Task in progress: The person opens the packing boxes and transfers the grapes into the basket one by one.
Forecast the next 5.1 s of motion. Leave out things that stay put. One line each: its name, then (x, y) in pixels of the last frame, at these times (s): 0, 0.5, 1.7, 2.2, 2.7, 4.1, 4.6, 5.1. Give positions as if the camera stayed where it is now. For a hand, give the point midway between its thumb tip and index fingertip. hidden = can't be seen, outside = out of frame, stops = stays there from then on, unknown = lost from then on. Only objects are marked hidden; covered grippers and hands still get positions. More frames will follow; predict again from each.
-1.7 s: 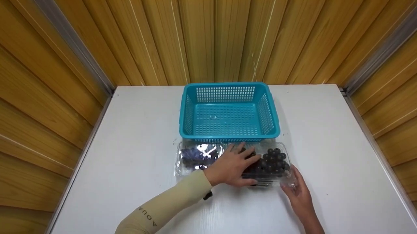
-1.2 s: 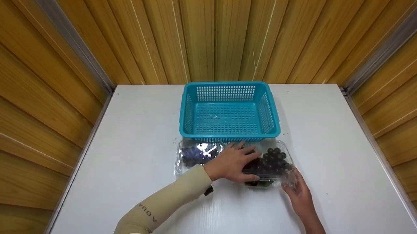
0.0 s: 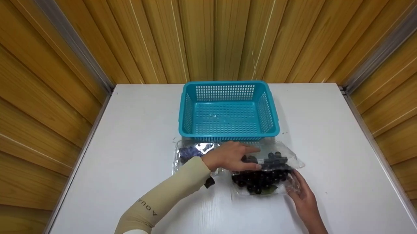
left hand: (264, 162) (265, 157) (264, 150) (264, 145) (263, 140) (266, 124) (271, 129) (277, 139)

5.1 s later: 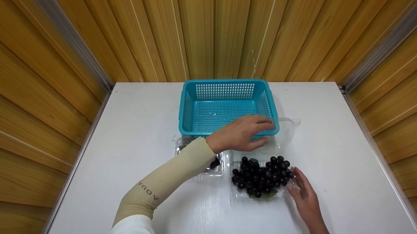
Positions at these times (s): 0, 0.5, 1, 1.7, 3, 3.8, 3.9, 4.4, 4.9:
left hand: (276, 137) (276, 144) (276, 151) (277, 158) (276, 171) (277, 179) (277, 179) (275, 183) (274, 184)

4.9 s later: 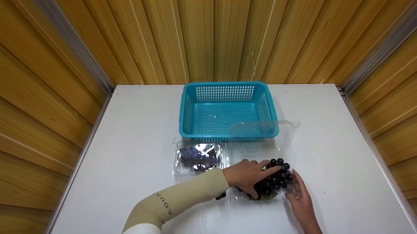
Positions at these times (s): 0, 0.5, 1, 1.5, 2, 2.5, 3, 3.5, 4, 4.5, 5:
clear plastic clamshell box: (262, 165) (262, 166) (262, 165) (263, 166) (263, 167) (261, 167) (261, 170) (261, 174) stops
bunch of black grapes with a green leaf: (262, 179) (262, 180) (262, 179) (264, 180) (266, 180) (265, 172) (263, 166) (264, 164) (263, 161) (261, 158) (259, 155)
left hand: (274, 186) (274, 187) (279, 183) (280, 183) (279, 181) (275, 173) (273, 165) (273, 163) (273, 159) (270, 155) (268, 152)
right hand: (294, 182) (294, 183) (295, 183) (294, 183) (296, 184) (296, 182) (297, 181) (304, 178) (305, 174) (299, 168) (291, 163)

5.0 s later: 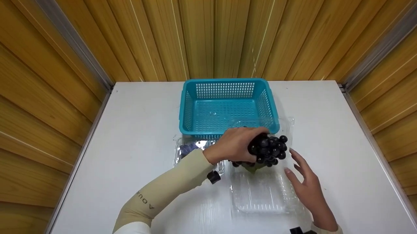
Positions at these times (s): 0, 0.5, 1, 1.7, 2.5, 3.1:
bunch of black grapes with a green leaf: (259, 151) (258, 148) (257, 145) (252, 135) (244, 120) (237, 108)
left hand: (268, 149) (266, 144) (265, 140) (258, 131) (248, 117) (239, 105)
right hand: (291, 160) (286, 159) (285, 159) (275, 155) (271, 157) (270, 158)

